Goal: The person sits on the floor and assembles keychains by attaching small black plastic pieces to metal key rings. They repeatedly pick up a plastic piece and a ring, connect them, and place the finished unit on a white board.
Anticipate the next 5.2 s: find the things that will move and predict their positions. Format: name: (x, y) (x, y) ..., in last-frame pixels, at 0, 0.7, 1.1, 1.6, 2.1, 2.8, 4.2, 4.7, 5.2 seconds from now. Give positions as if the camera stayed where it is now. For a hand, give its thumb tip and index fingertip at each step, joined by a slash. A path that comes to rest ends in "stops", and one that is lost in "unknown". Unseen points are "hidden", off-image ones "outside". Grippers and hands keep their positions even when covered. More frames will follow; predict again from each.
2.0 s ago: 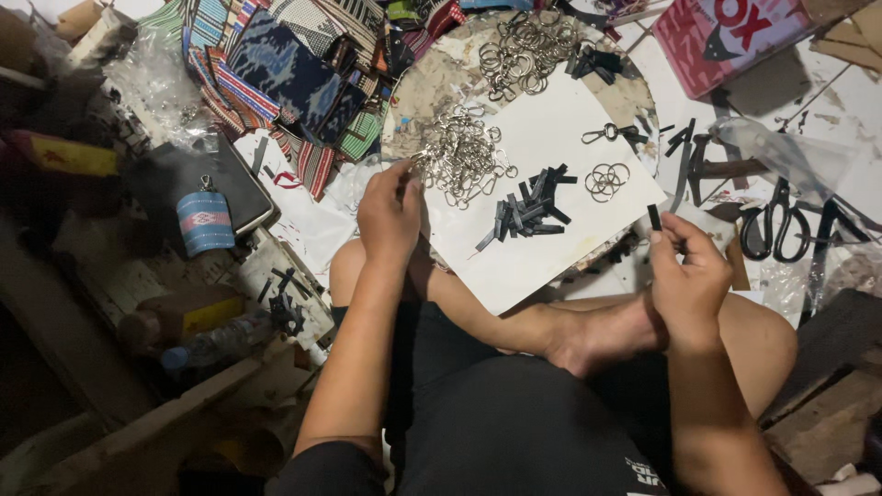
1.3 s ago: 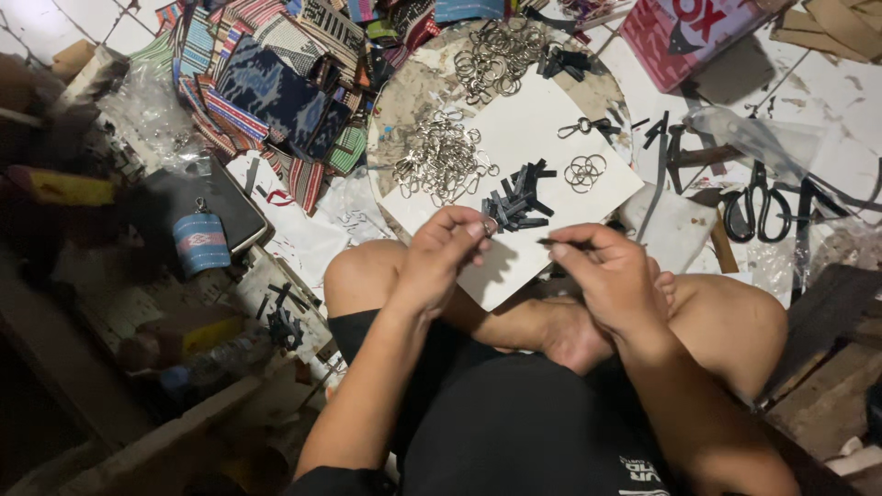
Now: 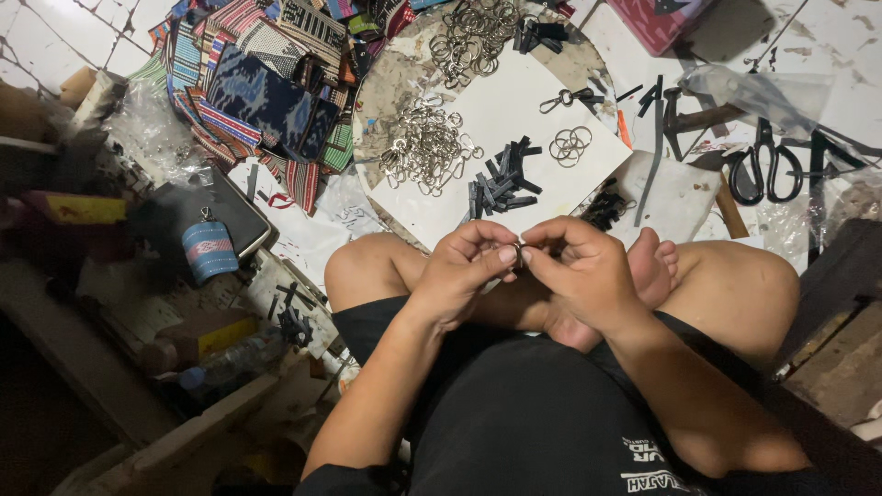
small black strip: (520, 256) (516, 258) (516, 263) (514, 258) (503, 258) (512, 256) (576, 78) stops
silver swivel clasp: (511, 247) (489, 259) (492, 261) (491, 258) (486, 262) (489, 255) (411, 259) (430, 234) (448, 226)
left hand: (512, 252)/(513, 238) (503, 261)/(494, 252) (501, 263)/(501, 246) (496, 261)/(498, 242) (494, 257)/(501, 241) (495, 256)/(501, 243) (408, 261)/(407, 252) (434, 238)/(427, 221) (452, 227)/(445, 210)
right hand: (521, 255)/(523, 236) (521, 269)/(526, 262) (523, 271)/(529, 266) (524, 262)/(523, 260) (524, 258)/(525, 236) (522, 259)/(520, 243) (617, 78)/(611, 58) (478, 207)/(473, 176) (488, 201)/(494, 197)

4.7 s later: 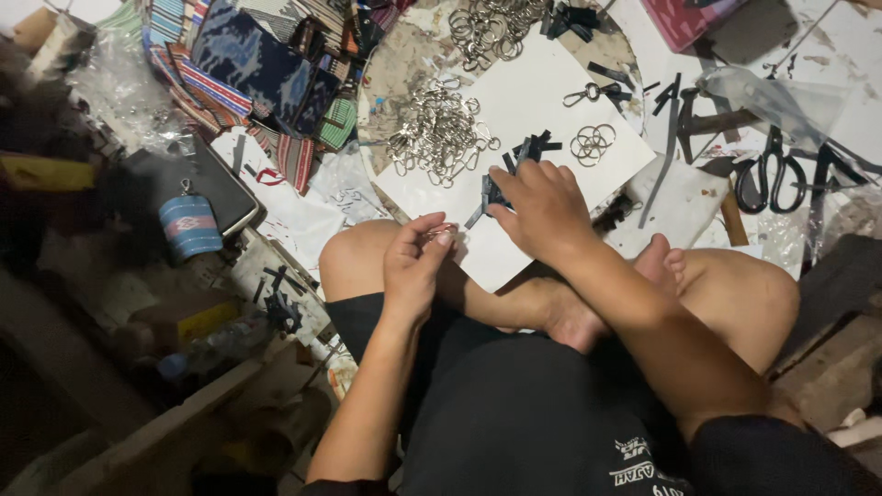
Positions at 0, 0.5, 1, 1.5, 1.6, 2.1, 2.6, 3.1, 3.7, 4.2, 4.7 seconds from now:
silver swivel clasp: (441, 230) (461, 222) (476, 215) (507, 247) (511, 248) (511, 248) (514, 250) (516, 262) (506, 263) (503, 264) (495, 264)
small black strip: hidden hidden (524, 185) (547, 236) (545, 238) (538, 238) (534, 250) (527, 267) (524, 266) (527, 270) (526, 273)
left hand: (446, 235)/(438, 215) (467, 225)/(458, 205) (471, 217)/(469, 205) (495, 252)/(495, 235) (498, 255)/(498, 238) (502, 250)/(504, 234) (501, 249)/(512, 237) (518, 267)/(516, 246) (519, 271)/(509, 253) (517, 262)/(513, 246) (515, 271)/(517, 247)
right hand: (495, 205)/(493, 172) (506, 200)/(513, 196) (541, 194)/(544, 177) (559, 247)/(571, 241) (557, 249)/(568, 238) (555, 247)/(557, 230) (544, 256)/(542, 240) (527, 271)/(528, 252) (524, 290)/(534, 276) (538, 278)/(540, 279) (536, 278)/(536, 279)

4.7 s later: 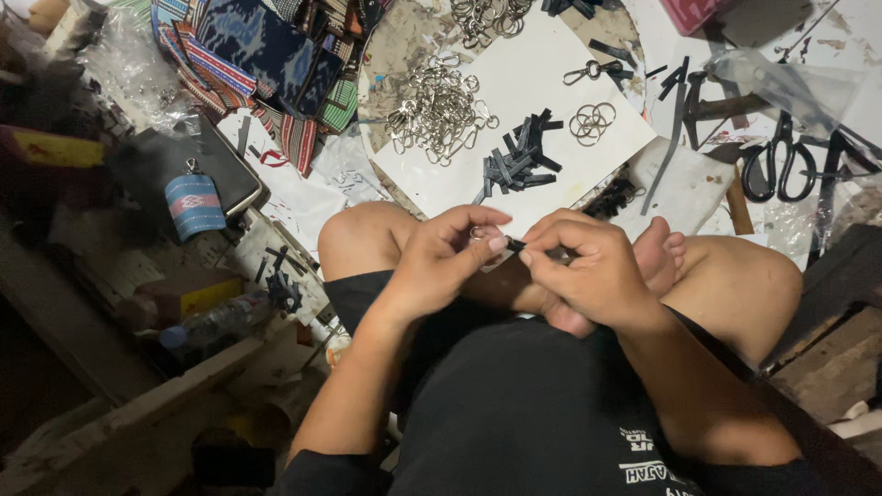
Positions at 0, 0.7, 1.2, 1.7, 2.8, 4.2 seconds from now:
silver swivel clasp: (485, 236) (475, 229) (479, 231) (486, 233) (483, 225) (380, 214)
small black strip: (515, 245) (508, 237) (511, 239) (517, 243) (513, 235) (406, 210)
left hand: (504, 242)/(507, 219) (493, 233)/(488, 215) (501, 239)/(493, 219) (505, 238)/(504, 223) (496, 231)/(492, 214) (393, 213)/(388, 206)
right hand: (525, 251)/(526, 251) (527, 245)/(528, 226) (513, 257)/(517, 242) (526, 252)/(530, 253) (530, 240)/(534, 221) (506, 25)/(490, 25)

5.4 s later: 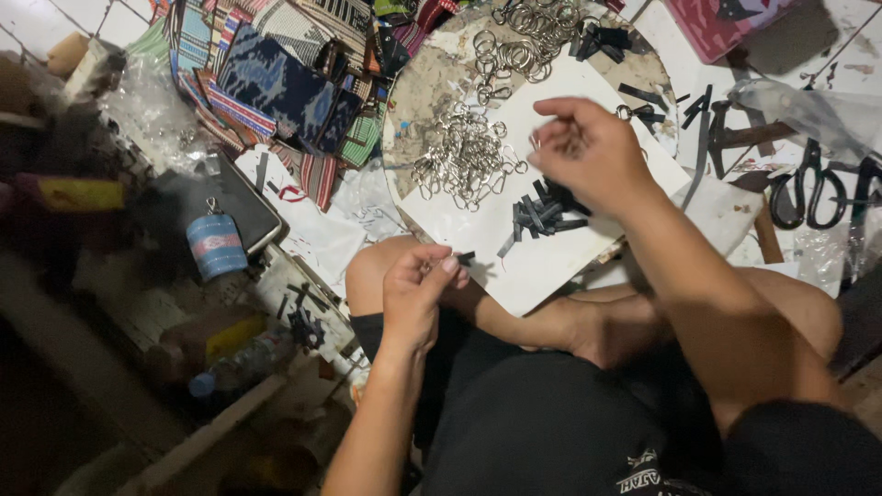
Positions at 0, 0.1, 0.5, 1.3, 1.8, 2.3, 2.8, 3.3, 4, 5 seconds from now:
silver swivel clasp: (437, 263) (454, 256) (511, 277) (508, 300) (511, 306) (505, 298) (510, 310) (513, 318) (523, 321) (537, 289)
small black strip: (464, 258) (481, 253) (545, 270) (540, 287) (541, 289) (538, 284) (549, 305) (555, 311) (563, 319) (563, 310)
silver key ring: (536, 141) (546, 182) (570, 257) (559, 318) (545, 319) (536, 316) (541, 315) (542, 318) (555, 323) (557, 300)
left hand: (453, 262)/(447, 251) (466, 256)/(458, 239) (531, 276)/(520, 258) (530, 296)/(517, 277) (535, 302)/(521, 284) (531, 293)/(517, 280) (536, 308)/(520, 295) (541, 317)/(525, 301) (551, 328)/(539, 306) (546, 299)/(541, 280)
right hand: (538, 161)/(538, 110) (550, 202)/(546, 159) (582, 265)/(578, 247) (562, 323)/(561, 319) (539, 333)/(539, 332) (539, 341)/(543, 329) (560, 324)/(559, 303) (566, 322)/(566, 306) (562, 335)/(562, 309) (564, 319)/(564, 315)

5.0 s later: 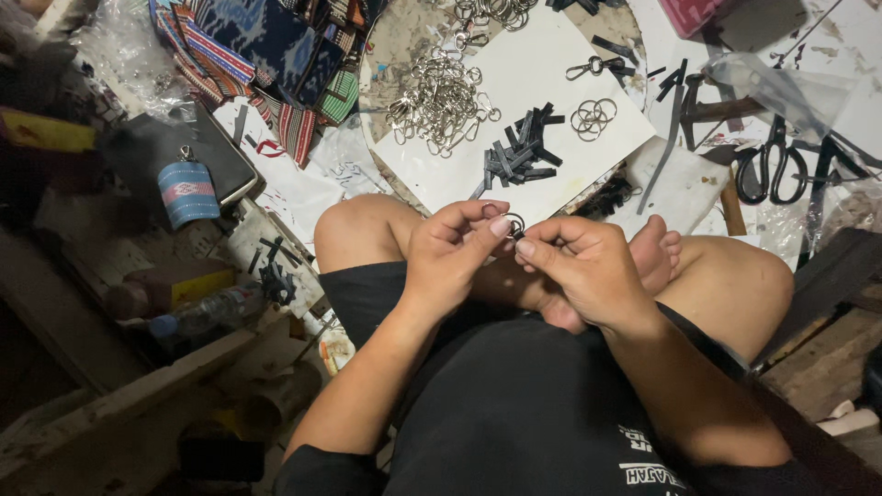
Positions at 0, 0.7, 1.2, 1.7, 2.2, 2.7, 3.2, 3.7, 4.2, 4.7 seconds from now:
silver swivel clasp: (493, 215) (496, 215) (498, 234) (632, 198) hidden hidden hidden hidden hidden hidden
small black strip: (518, 236) (516, 237) (510, 247) (637, 193) hidden hidden hidden hidden hidden hidden
silver key ring: (513, 226) (512, 229) (508, 242) (628, 199) hidden hidden hidden hidden hidden hidden
small black strip: hidden hidden hidden hidden hidden hidden hidden hidden (518, 149) (560, 129)
left hand: (501, 222)/(498, 207) (505, 221)/(502, 212) (506, 232)/(504, 222) (456, 213)/(452, 199) (432, 193)/(426, 180) (395, 137)/(381, 110) (407, 137)/(403, 133) (489, 172)/(480, 143) (492, 172)/(488, 154) (412, 145)/(400, 123)
right hand: (519, 245)/(519, 243) (518, 249)/(517, 248) (511, 258)/(511, 259) (645, 201)/(640, 194) (653, 210)/(651, 205) (648, 212)/(647, 205) (556, 165)/(552, 154) (509, 173)/(507, 153) (532, 146)/(528, 146) (577, 143)/(582, 134)

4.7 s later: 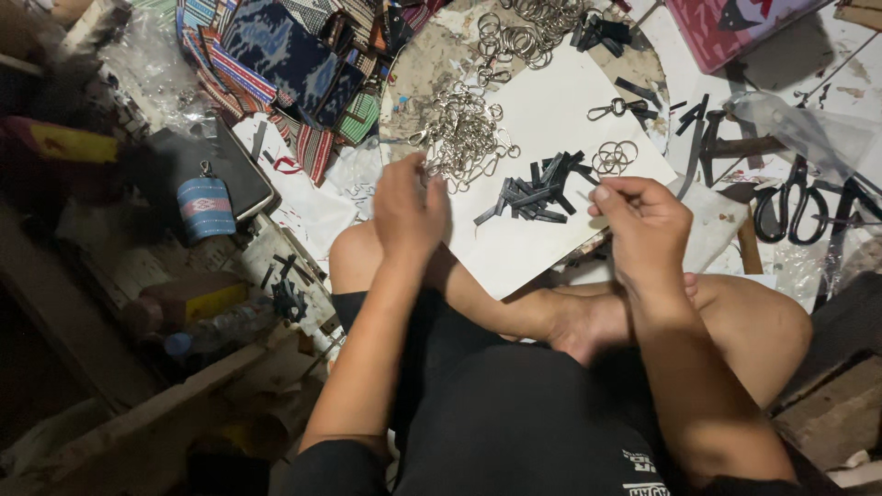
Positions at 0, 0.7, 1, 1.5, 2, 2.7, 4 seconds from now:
small black strip: (586, 175) (573, 208) (547, 228) (549, 256) (545, 271) (547, 277) (557, 293)
silver swivel clasp: hidden (422, 174) (455, 199) (530, 255) (535, 269) (534, 285) (527, 291)
left hand: (435, 181)/(424, 159) (419, 174)/(414, 167) (451, 198)/(452, 190) (520, 255)/(526, 239) (531, 270)/(536, 254) (531, 284)/(525, 271) (535, 301)/(544, 269)
right hand: (602, 189)/(608, 181) (583, 219)/(592, 201) (558, 239)/(566, 218) (561, 260)/(565, 242) (554, 279)/(559, 258) (558, 289)/(557, 267) (567, 297)/(577, 293)

